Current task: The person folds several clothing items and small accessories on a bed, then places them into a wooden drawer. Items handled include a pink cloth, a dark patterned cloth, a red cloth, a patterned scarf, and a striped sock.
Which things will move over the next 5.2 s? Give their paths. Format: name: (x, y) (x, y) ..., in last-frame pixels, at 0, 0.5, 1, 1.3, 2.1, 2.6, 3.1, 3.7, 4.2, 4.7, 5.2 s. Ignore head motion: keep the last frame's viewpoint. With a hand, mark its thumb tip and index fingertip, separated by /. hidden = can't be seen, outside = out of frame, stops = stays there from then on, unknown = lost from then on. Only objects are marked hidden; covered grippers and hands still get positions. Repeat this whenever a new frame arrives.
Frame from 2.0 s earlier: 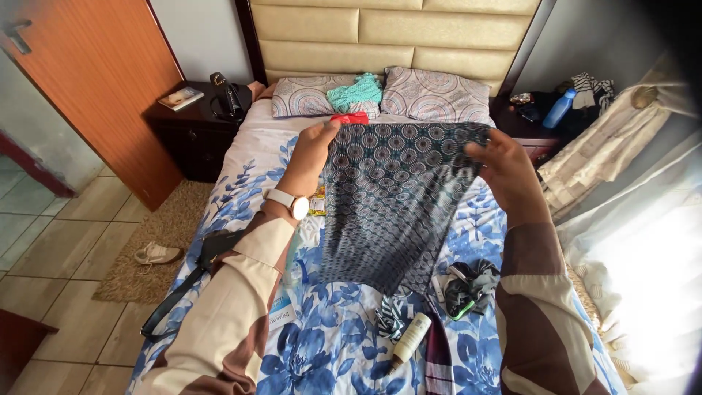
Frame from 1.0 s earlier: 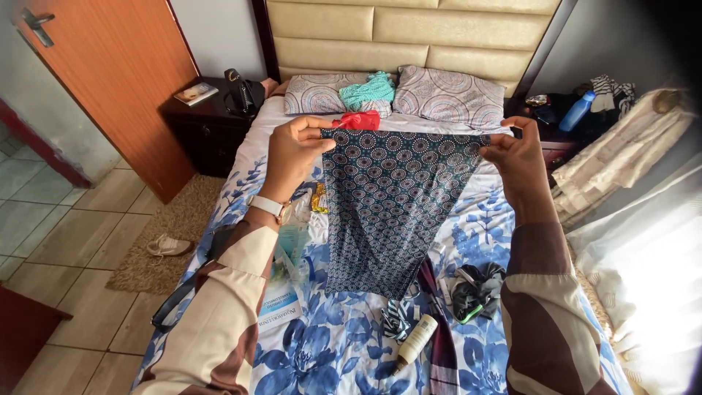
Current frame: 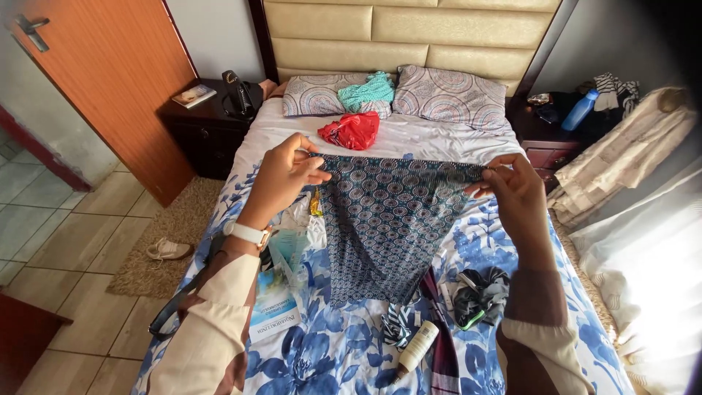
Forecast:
dark circle-patterned cloth: (386, 222) (369, 241) (361, 283) (363, 254) (368, 250) (382, 257) (384, 262) (387, 238) (362, 236) (362, 239) (344, 235)
left hand: (320, 161)/(318, 156) (337, 133)/(333, 130) (331, 231)/(354, 246) (348, 254)/(354, 252) (334, 204)/(334, 201) (348, 226)/(331, 209) (351, 232)/(351, 209) (338, 214)/(340, 198) (317, 204)/(315, 186) (315, 206)/(315, 203) (344, 202)/(318, 206)
right hand: (489, 171)/(492, 165) (413, 290)/(413, 256) (403, 233)/(386, 232) (396, 214)/(377, 213) (428, 235)/(426, 234) (427, 244)/(429, 247) (435, 249)/(437, 244) (444, 215)/(449, 212) (423, 220)/(434, 206) (423, 224)/(423, 214) (362, 273)/(365, 273)

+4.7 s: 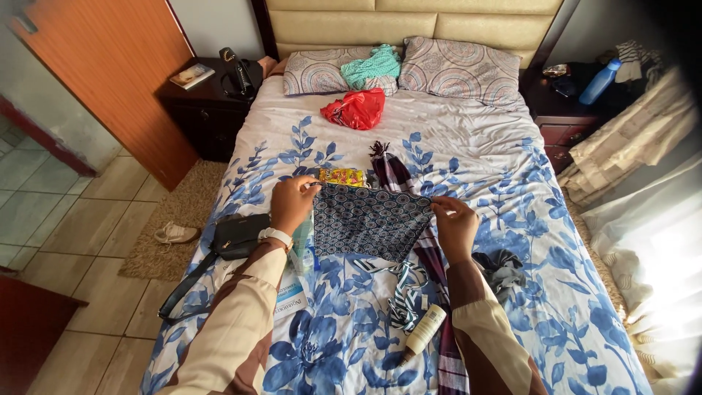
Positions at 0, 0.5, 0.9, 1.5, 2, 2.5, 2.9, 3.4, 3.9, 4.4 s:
dark circle-patterned cloth: (369, 222) (349, 218) (359, 231) (396, 265) (383, 217) (395, 236) (386, 238) (369, 267) (368, 269) (375, 252)
left hand: (320, 189)/(319, 185) (349, 184)/(322, 188) (355, 220)/(359, 170) (331, 234)/(332, 228) (383, 175)/(376, 173) (341, 187)/(342, 179) (342, 210)/(351, 211) (326, 212)/(353, 217) (293, 203)/(335, 215) (327, 241)/(324, 242)
right hand: (432, 206)/(432, 196) (369, 258)/(372, 258) (385, 224)/(394, 207) (436, 234)/(436, 229) (398, 203)/(407, 200) (459, 204)/(468, 205) (455, 173)/(454, 176) (442, 231)/(407, 254) (436, 247)/(427, 246) (421, 259)/(430, 268)

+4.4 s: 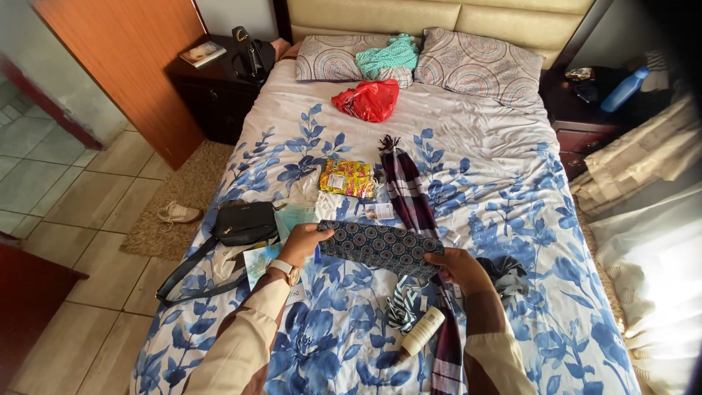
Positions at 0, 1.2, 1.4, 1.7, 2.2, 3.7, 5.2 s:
dark circle-patterned cloth: (381, 248) (367, 241) (348, 245) (305, 300) outside outside outside
left hand: (332, 233)/(329, 233) (330, 226)/(344, 216) (293, 232)/(313, 214) (271, 284)/(286, 274) outside outside outside
right hand: (427, 259)/(435, 269) (420, 277)/(399, 261) (394, 278)/(396, 264) (344, 314)/(329, 322) (210, 391)/(210, 383) outside outside

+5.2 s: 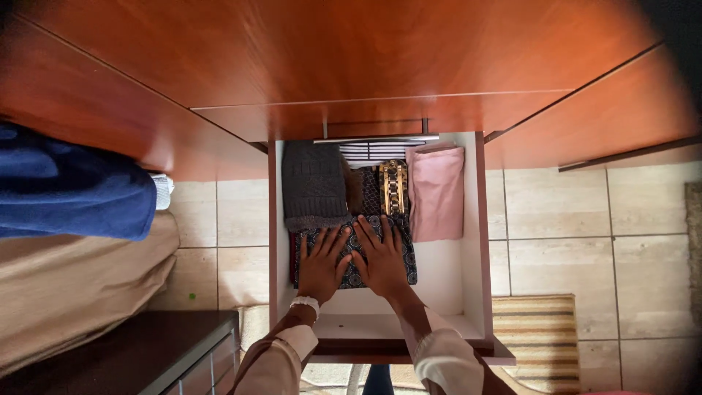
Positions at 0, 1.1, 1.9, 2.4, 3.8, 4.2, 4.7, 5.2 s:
left hand: (350, 256)/(349, 231) (369, 275)/(368, 246) outside outside outside outside unknown
right hand: (355, 252)/(354, 224) (369, 264)/(379, 232) outside outside outside unknown

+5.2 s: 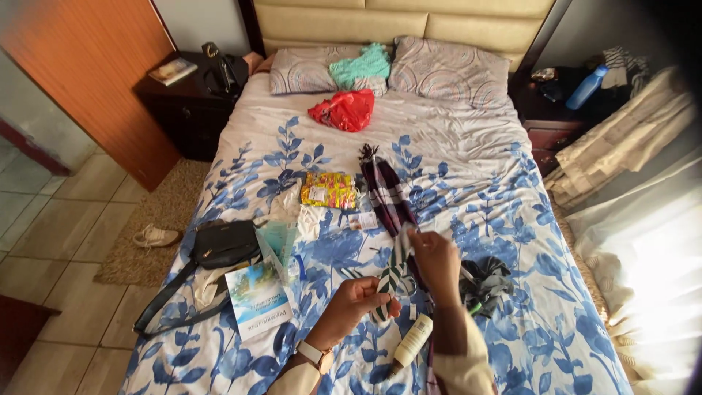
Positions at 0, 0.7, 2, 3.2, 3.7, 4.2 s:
green and white striped fabric strip: (389, 283) (364, 267) (357, 251) (345, 247) (381, 245) (346, 266)
left hand: (391, 296)/(394, 304) (369, 231)/(379, 223) (358, 229)/(373, 227) (333, 217)/(356, 222) (365, 290)/(379, 291) (331, 254)/(343, 252)
right hand: (420, 240)/(403, 231) (356, 295)/(353, 304) (359, 290)/(346, 290) (362, 274)/(336, 288) (415, 174)/(390, 172) (410, 301)/(397, 291)

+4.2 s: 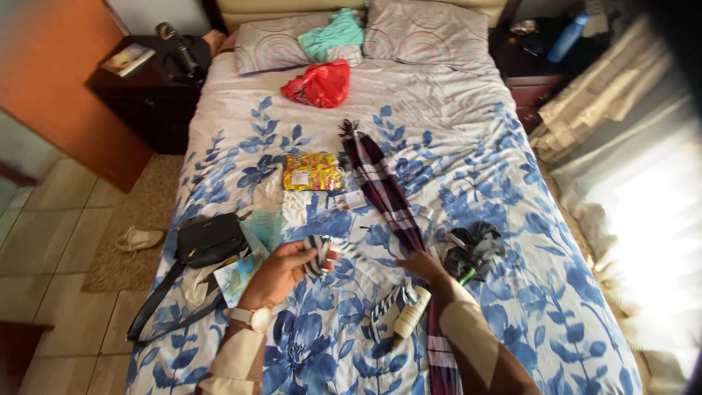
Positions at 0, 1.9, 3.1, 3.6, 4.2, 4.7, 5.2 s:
green and white striped fabric strip: (335, 255) (346, 243) (351, 250) (373, 253) (358, 261) (378, 272) (394, 252)
left hand: (316, 247)/(329, 242) (349, 222)/(363, 220) (350, 235)/(365, 231) (364, 256)/(370, 252) (356, 247)/(374, 248) (384, 260)/(382, 272) (398, 244)/(398, 251)
right hand: (404, 279)/(391, 270) (350, 300)/(335, 308) (349, 302)/(334, 304) (396, 193)/(371, 179) (362, 303)/(342, 295) (391, 224)/(371, 222) (393, 245)/(397, 242)

